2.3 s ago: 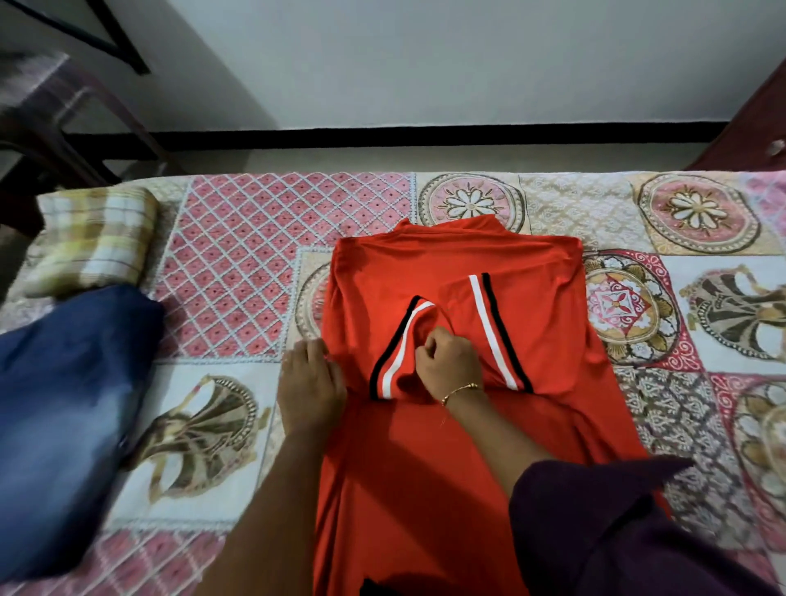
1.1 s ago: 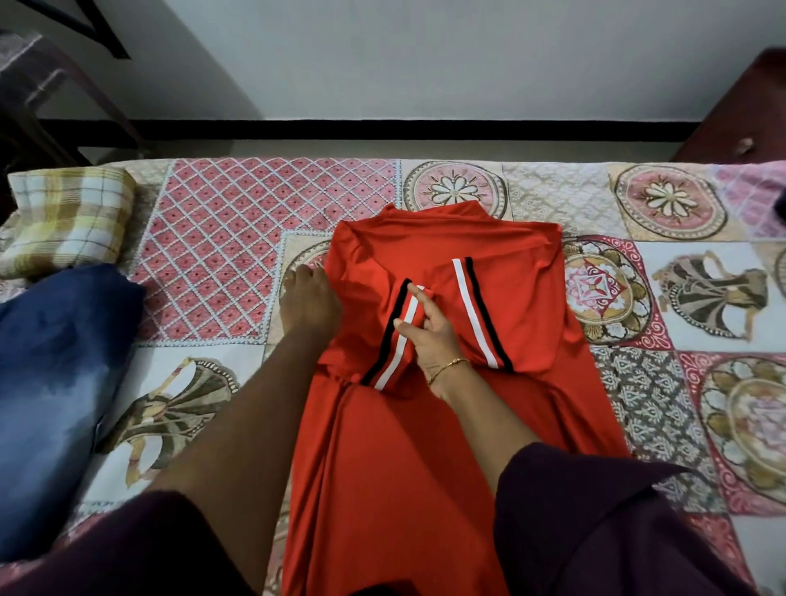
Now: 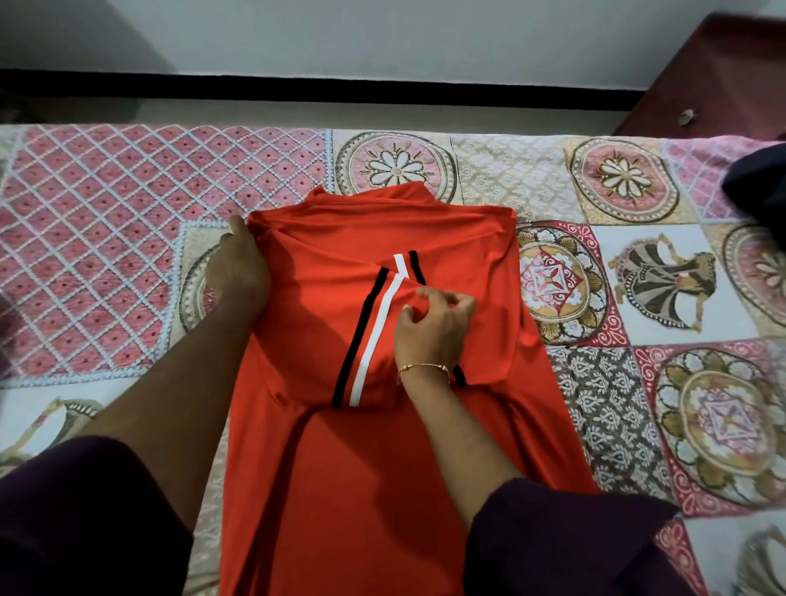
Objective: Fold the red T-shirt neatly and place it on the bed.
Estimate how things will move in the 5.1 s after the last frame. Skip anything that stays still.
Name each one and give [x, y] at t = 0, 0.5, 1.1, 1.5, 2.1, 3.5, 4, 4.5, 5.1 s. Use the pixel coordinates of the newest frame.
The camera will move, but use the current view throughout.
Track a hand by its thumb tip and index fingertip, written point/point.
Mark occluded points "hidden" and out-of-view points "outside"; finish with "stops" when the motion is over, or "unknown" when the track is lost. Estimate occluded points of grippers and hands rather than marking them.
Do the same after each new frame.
red T-shirt: [387, 442] [394, 444] [415, 507] outside outside outside outside outside outside
left hand: [247, 234]/[231, 224] [290, 295]/[278, 300] [281, 495]/[249, 457] outside outside outside outside outside outside
right hand: [418, 308]/[425, 287] [383, 352]/[416, 344] [361, 477]/[358, 454] outside outside outside [258, 567]/[276, 542] [291, 541]/[282, 482] outside/[337, 546]

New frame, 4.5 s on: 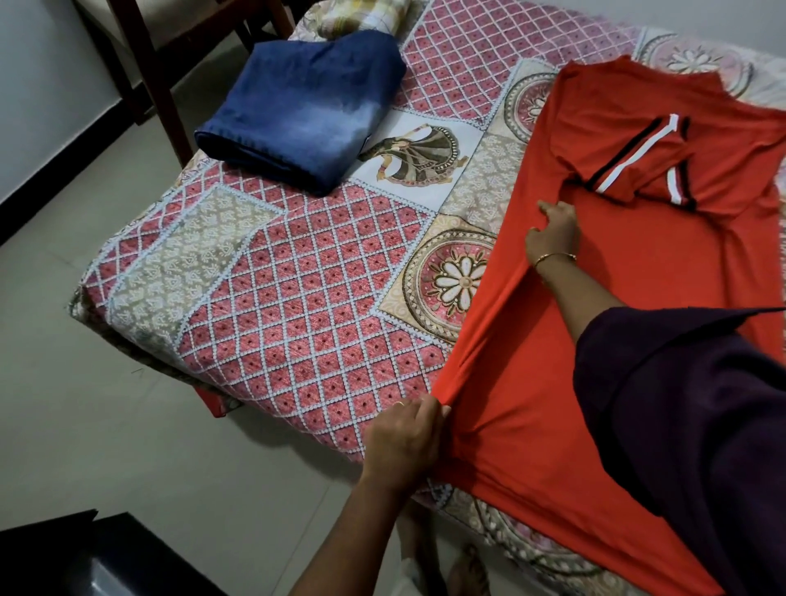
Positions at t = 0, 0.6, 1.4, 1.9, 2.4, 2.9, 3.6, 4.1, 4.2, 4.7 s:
red T-shirt: [626, 276] [641, 300] [643, 318] [638, 315] [629, 292] [631, 313] [623, 298] [624, 309] [628, 311] [625, 302]
left hand: [445, 398]/[429, 408] [523, 489]/[519, 472] [566, 446]/[537, 409] [689, 346]/[668, 328] [720, 273]/[741, 279] [724, 265]/[765, 260] [690, 305]/[708, 293] [582, 395]/[578, 374] [552, 392]/[535, 364] [486, 402]/[462, 387]
right hand: [537, 232]/[540, 204] [544, 274]/[559, 252] [629, 367]/[623, 364] [764, 504]/[761, 478] [776, 532]/outside [680, 568]/[691, 542] [652, 549]/[654, 582] outside outside/[748, 593] [703, 567]/[732, 534]

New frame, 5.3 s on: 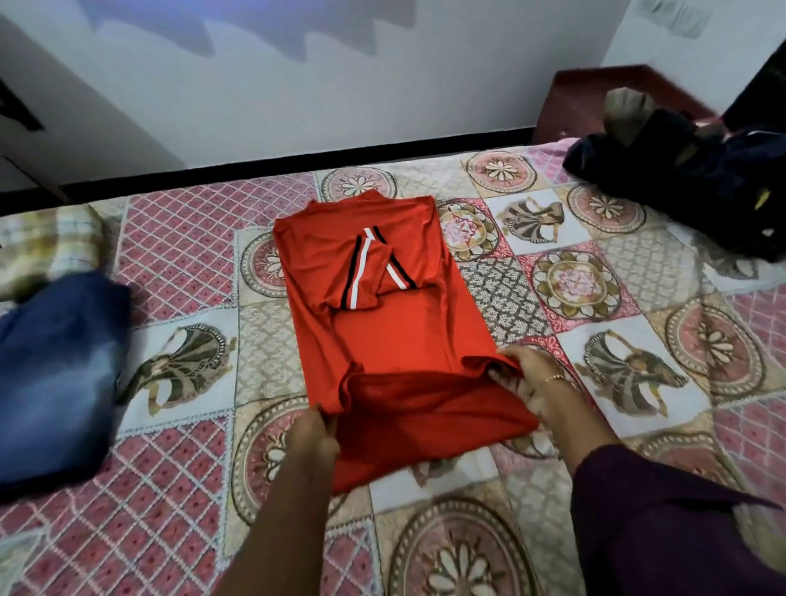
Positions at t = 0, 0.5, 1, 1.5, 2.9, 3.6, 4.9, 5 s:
red T-shirt: [391, 338] [381, 330] [386, 325] [388, 319] [371, 270] [356, 228] [354, 229] [347, 217]
left hand: [325, 404]/[330, 393] [335, 376]/[305, 384] [300, 370]/[288, 374] [339, 436]/[310, 445] [306, 326]/[308, 354] [266, 222]/[272, 217] [304, 214]/[292, 210] [292, 199]/[279, 193]
right hand: [495, 352]/[497, 354] [469, 334]/[475, 331] [471, 323]/[486, 321] [486, 393]/[497, 396] [445, 301]/[465, 307] [411, 179]/[412, 181] [403, 199]/[399, 200] [404, 184]/[397, 183]

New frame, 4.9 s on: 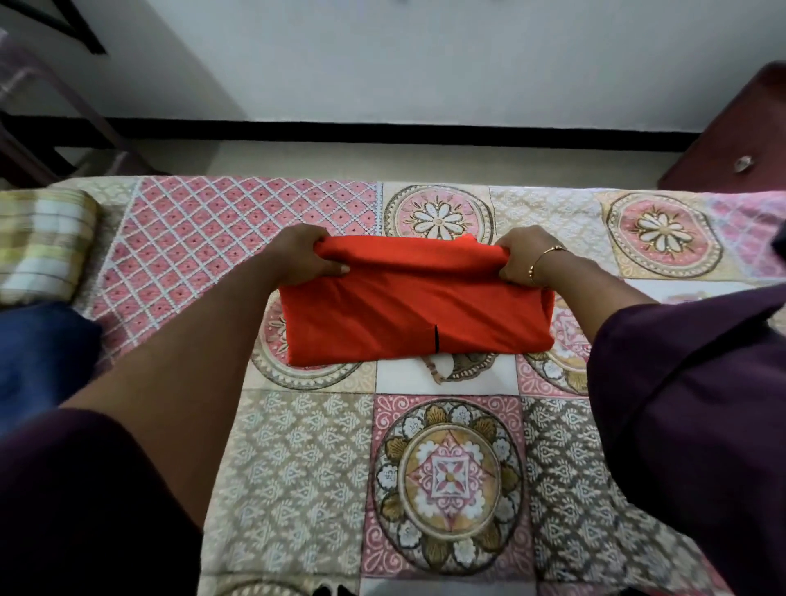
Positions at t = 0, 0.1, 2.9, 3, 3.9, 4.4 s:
red T-shirt: [418, 299] [410, 293] [465, 571] [455, 590] outside outside
left hand: [348, 268]/[333, 252] [332, 252]/[315, 234] [593, 423]/[615, 413] [564, 385]/[585, 367] outside outside
right hand: [504, 266]/[497, 264] [514, 252]/[501, 245] outside outside [131, 477]/[173, 438] outside

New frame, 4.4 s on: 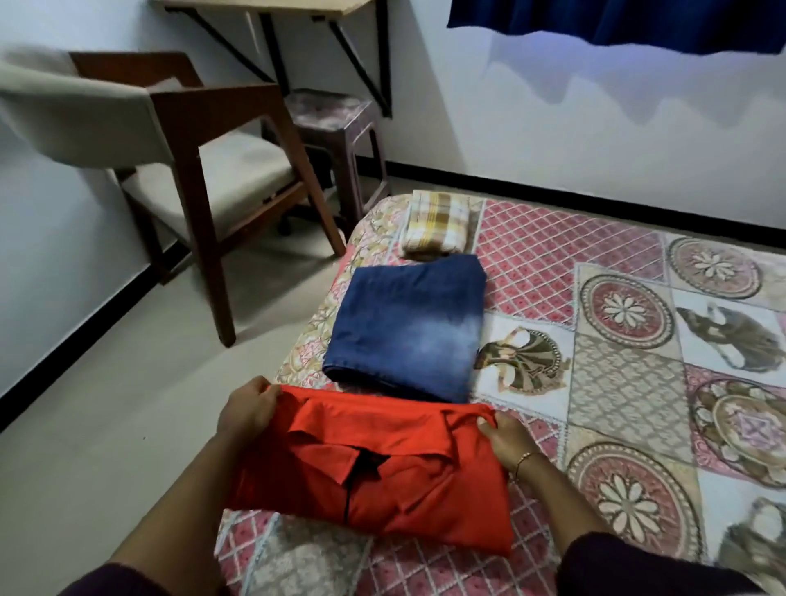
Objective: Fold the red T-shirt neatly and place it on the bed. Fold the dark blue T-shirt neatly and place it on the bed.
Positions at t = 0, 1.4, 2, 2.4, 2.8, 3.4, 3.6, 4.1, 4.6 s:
red T-shirt: [375, 465] [353, 465] [330, 484] hidden hidden hidden hidden hidden hidden
left hand: [272, 381]/[273, 392] [275, 418]/[258, 411] [516, 418]/[505, 391] outside outside outside outside outside outside
right hand: [479, 418]/[479, 421] [446, 451]/[471, 436] [585, 427]/[614, 379] outside unknown

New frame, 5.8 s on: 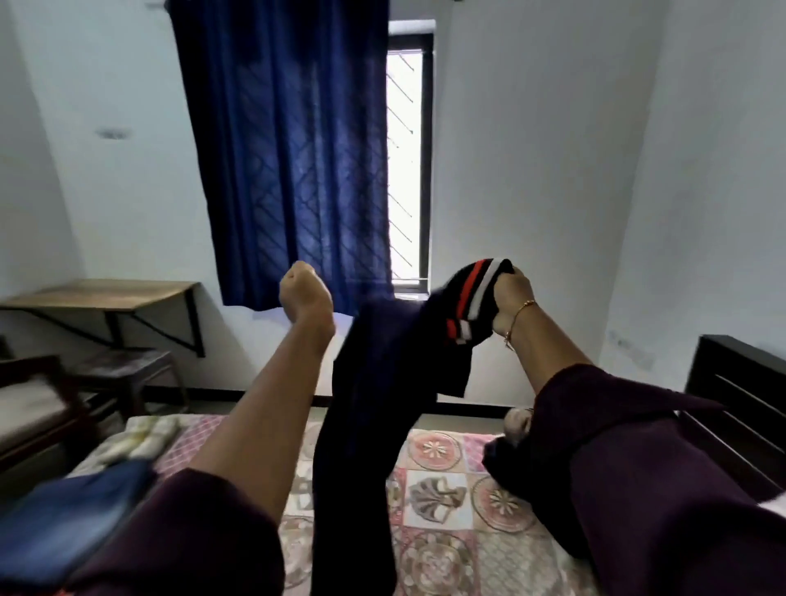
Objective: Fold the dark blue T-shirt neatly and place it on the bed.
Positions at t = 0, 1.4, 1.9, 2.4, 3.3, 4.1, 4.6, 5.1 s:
dark blue T-shirt: [375, 418] [202, 399] [228, 401] [265, 450] [280, 412] [247, 415] [234, 395] [251, 397]
left hand: [308, 273]/[317, 276] [129, 249]/[139, 259] [155, 253]/[163, 255] [230, 364]/[227, 350] [237, 299]/[225, 316] [206, 258]/[217, 245] [192, 251]/[198, 257] [187, 246]/[190, 258]
right hand: [493, 272]/[480, 264] [282, 296]/[274, 291] [309, 284]/[294, 287] [323, 276]/[315, 277] [350, 284]/[338, 277] [256, 300]/[262, 290] [267, 293]/[280, 294] [319, 315]/[313, 323]

